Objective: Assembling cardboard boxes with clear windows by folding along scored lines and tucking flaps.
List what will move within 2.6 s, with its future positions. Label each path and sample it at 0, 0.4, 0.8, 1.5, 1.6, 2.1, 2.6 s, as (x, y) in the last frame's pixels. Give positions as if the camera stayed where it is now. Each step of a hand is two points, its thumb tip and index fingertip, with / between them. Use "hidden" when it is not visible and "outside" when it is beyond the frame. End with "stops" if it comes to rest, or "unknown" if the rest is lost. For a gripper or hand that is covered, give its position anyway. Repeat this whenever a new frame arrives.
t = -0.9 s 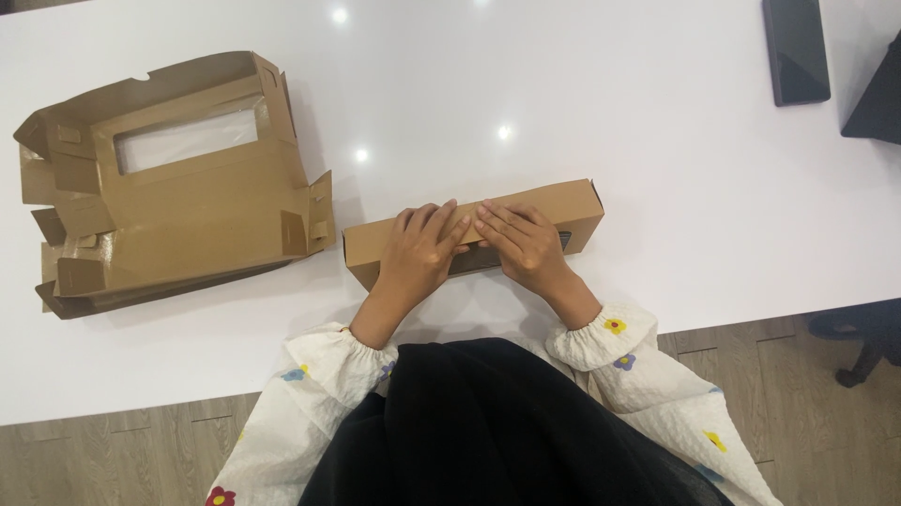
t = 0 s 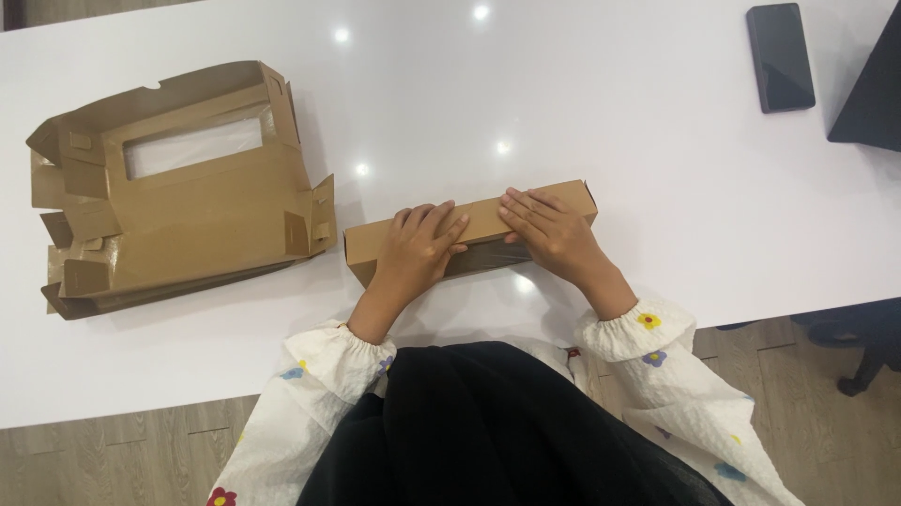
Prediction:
folded brown cardboard box with clear window: (472, 236) (472, 234) (473, 234) (479, 272) (475, 271) (468, 282) (420, 300)
left hand: (463, 245)/(467, 220) (465, 241)/(468, 219) (465, 242)/(469, 216) (407, 268)/(404, 255) (407, 275)/(404, 264) (403, 279)/(402, 273) (372, 284)/(375, 279)
right hand: (500, 231)/(497, 210) (511, 223)/(503, 207) (522, 218)/(517, 205) (557, 252)/(574, 216) (548, 263)/(573, 225) (530, 277)/(555, 248) (469, 306)/(506, 252)

